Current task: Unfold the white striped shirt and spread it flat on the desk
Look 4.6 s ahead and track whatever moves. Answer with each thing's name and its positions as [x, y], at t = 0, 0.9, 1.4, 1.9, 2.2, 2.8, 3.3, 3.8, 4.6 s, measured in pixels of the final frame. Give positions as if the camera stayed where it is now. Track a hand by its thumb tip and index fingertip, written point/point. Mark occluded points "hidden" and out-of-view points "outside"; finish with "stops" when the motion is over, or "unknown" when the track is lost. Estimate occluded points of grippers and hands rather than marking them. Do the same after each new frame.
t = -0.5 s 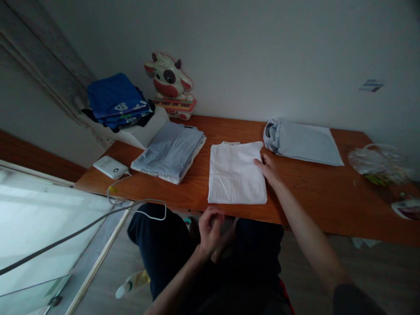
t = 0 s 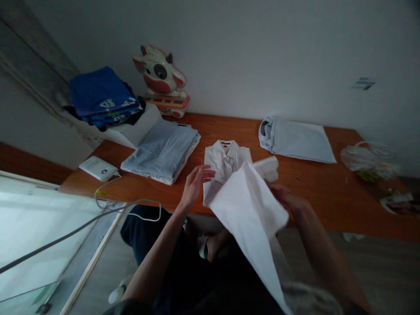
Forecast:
white striped shirt: [241, 194] [248, 180] [246, 183] [246, 181] [245, 180] [237, 180] [235, 184] [255, 186] [248, 182]
left hand: [203, 168]/[211, 167] [233, 167]/[239, 163] [237, 185]/[230, 182] [234, 184]/[234, 185] [236, 211]/[245, 199] [136, 157]/[136, 155] [174, 153]/[154, 145] [234, 205]/[236, 180] [224, 210]/[226, 185]
right hand: [275, 187]/[261, 196] [257, 167]/[251, 159] [249, 203]/[247, 187] [243, 219]/[240, 197] [246, 215]/[239, 197] [253, 213]/[250, 201] [275, 203]/[279, 191] unknown

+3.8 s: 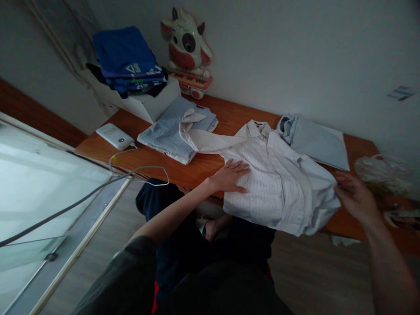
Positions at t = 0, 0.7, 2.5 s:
white striped shirt: [270, 179] [264, 174] [260, 179]
left hand: [246, 193]/[250, 171] [237, 197]/[240, 174] [204, 155]/[198, 150]

